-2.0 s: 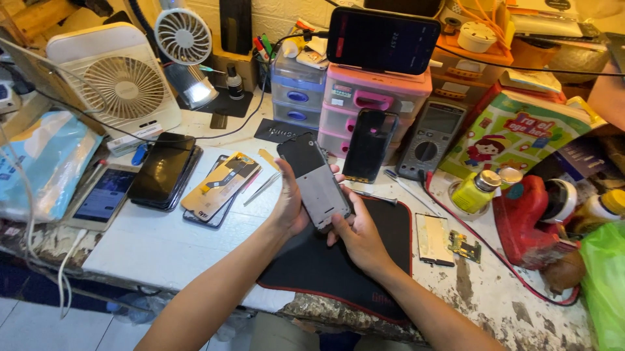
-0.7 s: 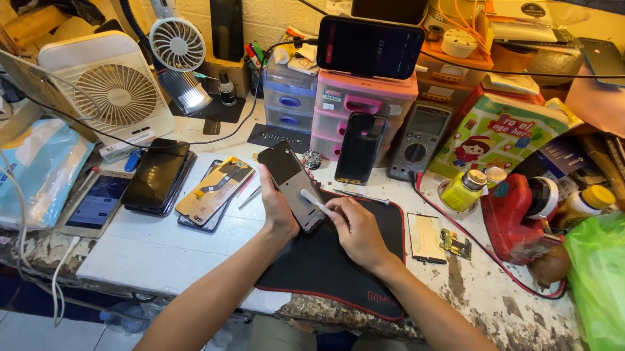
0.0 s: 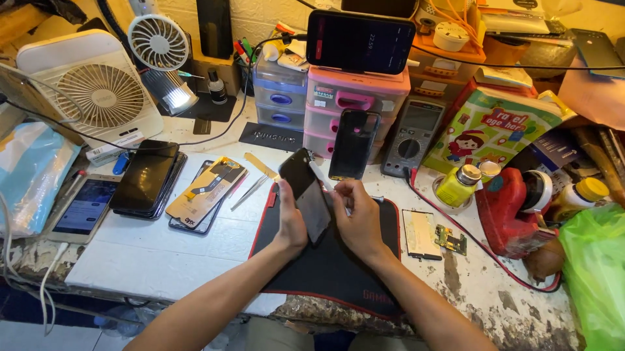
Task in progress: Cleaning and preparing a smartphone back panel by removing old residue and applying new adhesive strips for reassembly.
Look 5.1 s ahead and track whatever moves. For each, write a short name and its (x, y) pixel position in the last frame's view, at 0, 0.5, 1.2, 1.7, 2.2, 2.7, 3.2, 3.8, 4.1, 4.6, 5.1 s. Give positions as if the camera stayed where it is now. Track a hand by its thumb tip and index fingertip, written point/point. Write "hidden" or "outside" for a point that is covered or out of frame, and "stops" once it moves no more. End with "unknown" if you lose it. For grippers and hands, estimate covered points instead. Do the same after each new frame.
black and grey smartphone chassis: (306, 195) (260, 174) (309, 192) (274, 180) (298, 191) (316, 204) (317, 206) stops
white cleaning toothbrush: (327, 185) (344, 194) (336, 188) (359, 182) (340, 198) (338, 200) (382, 176) (376, 178) (367, 182) (365, 185) (371, 181)
left hand: (288, 177)/(322, 169) (228, 174)/(261, 152) (296, 187)/(309, 161) (234, 163)/(273, 152) (265, 163)/(302, 163) (297, 170)/(329, 180) (295, 172)/(331, 184) (305, 172)/(337, 182) (302, 173)/(337, 188) stops
right hand: (333, 194)/(336, 190) (340, 196)/(347, 186) (343, 195)/(354, 189) (364, 190)/(366, 182) (344, 202)/(343, 197) (340, 205)/(337, 198) (384, 181)/(379, 170) (379, 183)/(375, 172) (370, 189)/(366, 180) (369, 191)/(362, 181) (376, 188)/(370, 178)

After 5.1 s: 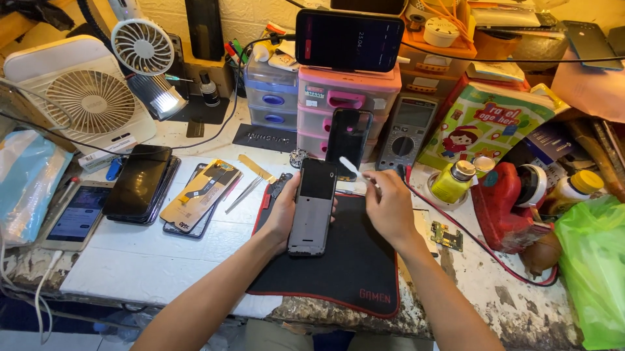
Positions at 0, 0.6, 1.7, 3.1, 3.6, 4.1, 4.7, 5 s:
black and grey smartphone chassis: (312, 207) (314, 211) (316, 213) (324, 224) (320, 213) (316, 209) stops
white cleaning toothbrush: (364, 178) (365, 181) (366, 184) (377, 177) (373, 180) (361, 184) stops
left hand: (298, 172)/(332, 191) (298, 174)/(333, 185) (310, 179)/(341, 202) (307, 184)/(350, 182) (305, 178)/(340, 169) (314, 185)/(338, 171) stops
right hand: (369, 185)/(363, 176) (368, 186)/(364, 177) (364, 183)/(364, 180) (376, 174)/(378, 175) (373, 178)/(375, 178) (361, 183)/(361, 181) stops

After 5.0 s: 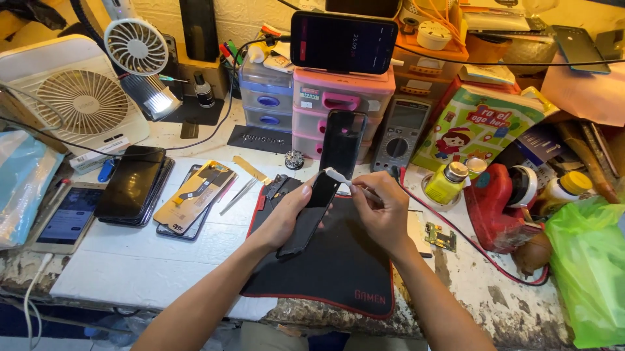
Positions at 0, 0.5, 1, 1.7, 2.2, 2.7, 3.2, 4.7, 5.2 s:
white cleaning toothbrush: (353, 186) (358, 183) (374, 173) (366, 181) (362, 183) (356, 181) (479, 179) (351, 182) (351, 181)
left hand: (312, 189)/(329, 172) (303, 183)/(324, 170) (290, 171)/(328, 186) (297, 180)/(334, 195) (296, 178)/(335, 188) (302, 181)/(323, 164) (292, 175)/(314, 157) (303, 179)/(323, 166) (298, 176)/(317, 162)
right hand: (351, 185)/(351, 182) (358, 182)/(358, 179) (376, 172)/(376, 171) (365, 180)/(364, 175) (363, 184)/(359, 180) (355, 183)/(353, 177) (492, 180)/(474, 176) (357, 184)/(345, 180) (359, 182)/(344, 178)

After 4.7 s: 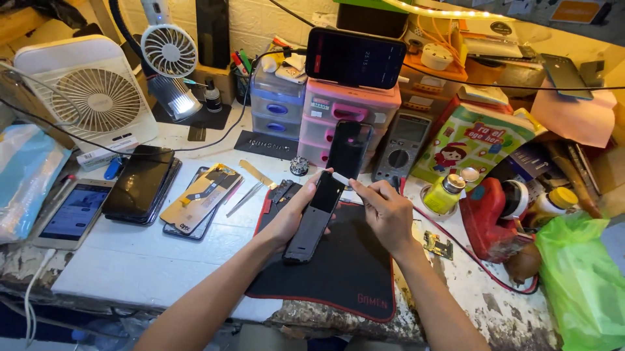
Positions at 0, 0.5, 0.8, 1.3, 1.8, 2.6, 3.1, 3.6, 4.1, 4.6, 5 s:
white cleaning toothbrush: (357, 188) (357, 187) (355, 186) (371, 187) (362, 189) (363, 187) (372, 185) (356, 190) (370, 181) (359, 191) (355, 190)
left hand: (313, 183)/(330, 172) (309, 180)/(326, 167) (305, 181)/(324, 169) (295, 173)/(328, 169) (300, 182)/(323, 166) (298, 182)/(319, 168) (293, 177)/(319, 161) (304, 179)/(337, 196) stops
right hand: (363, 190)/(351, 186) (364, 189)/(350, 184) (362, 188)/(350, 186) (372, 191)/(363, 183) (365, 193)/(355, 188) (368, 190)/(357, 187) (374, 189)/(365, 180) (362, 194)/(350, 187) (373, 185)/(365, 175) (361, 195)/(354, 186) (359, 195)/(348, 186)

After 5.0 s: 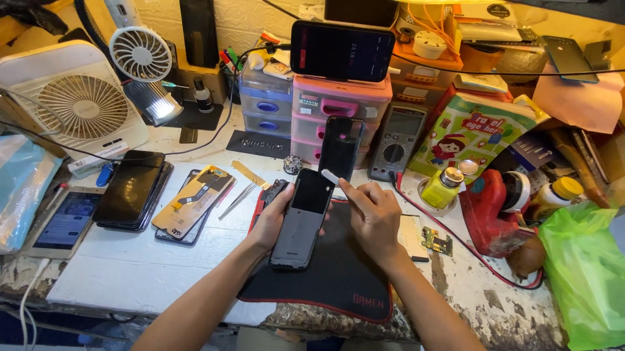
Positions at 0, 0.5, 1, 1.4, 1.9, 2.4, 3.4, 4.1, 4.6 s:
black and grey smartphone chassis: (302, 218) (301, 217) (295, 213) (304, 217) (312, 221) (308, 220) (311, 227) (315, 229) (308, 226)
white cleaning toothbrush: (347, 187) (347, 187) (358, 183) (352, 189) (350, 191) (349, 190) (361, 186) (358, 185) (364, 178)
left hand: (292, 178)/(325, 194) (290, 180)/(324, 198) (283, 174)/(318, 186) (291, 186)/(315, 165) (305, 190)/(327, 171) (301, 188)/(324, 168) (302, 189)/(330, 174) (310, 194)/(333, 177) (299, 185)/(325, 168)
right hand: (352, 192)/(339, 184) (352, 193)/(340, 184) (360, 187)/(351, 179) (353, 194)/(346, 186) (353, 195)/(342, 187) (353, 194)/(343, 186) (360, 192)/(357, 181) (363, 190)/(353, 183) (367, 186)/(360, 174)

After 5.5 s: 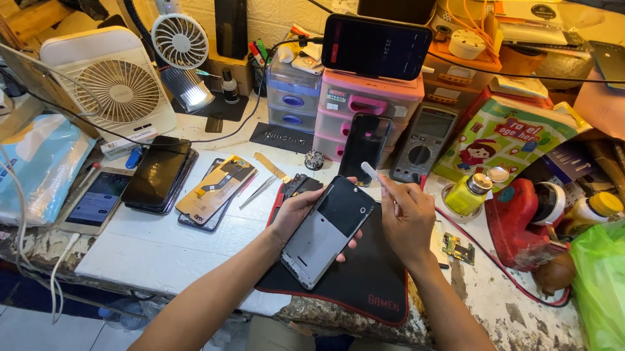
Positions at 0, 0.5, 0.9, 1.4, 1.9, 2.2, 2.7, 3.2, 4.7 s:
black and grey smartphone chassis: (327, 231) (329, 208) (326, 203) (330, 211) (287, 175) (276, 170) (271, 170) (270, 171) (285, 166)
white cleaning toothbrush: (383, 181) (362, 192) (328, 210) (337, 204) (304, 235) (332, 217) (311, 231) (316, 227) (350, 193)
left hand: (322, 180)/(363, 195) (319, 184)/(335, 160) (311, 182)/(326, 154) (316, 181)/(335, 169) (258, 153)/(268, 123) (242, 150)/(253, 121) (237, 164)/(235, 130) (237, 165)/(238, 136) (256, 138)/(308, 149)
right hand: (385, 188)/(381, 174) (365, 205)/(357, 185) (340, 226)/(320, 205) (350, 221)/(334, 198) (316, 247)/(299, 230) (343, 229)/(326, 215) (321, 236)/(307, 233) (323, 234)/(310, 227) (355, 208)/(348, 187)

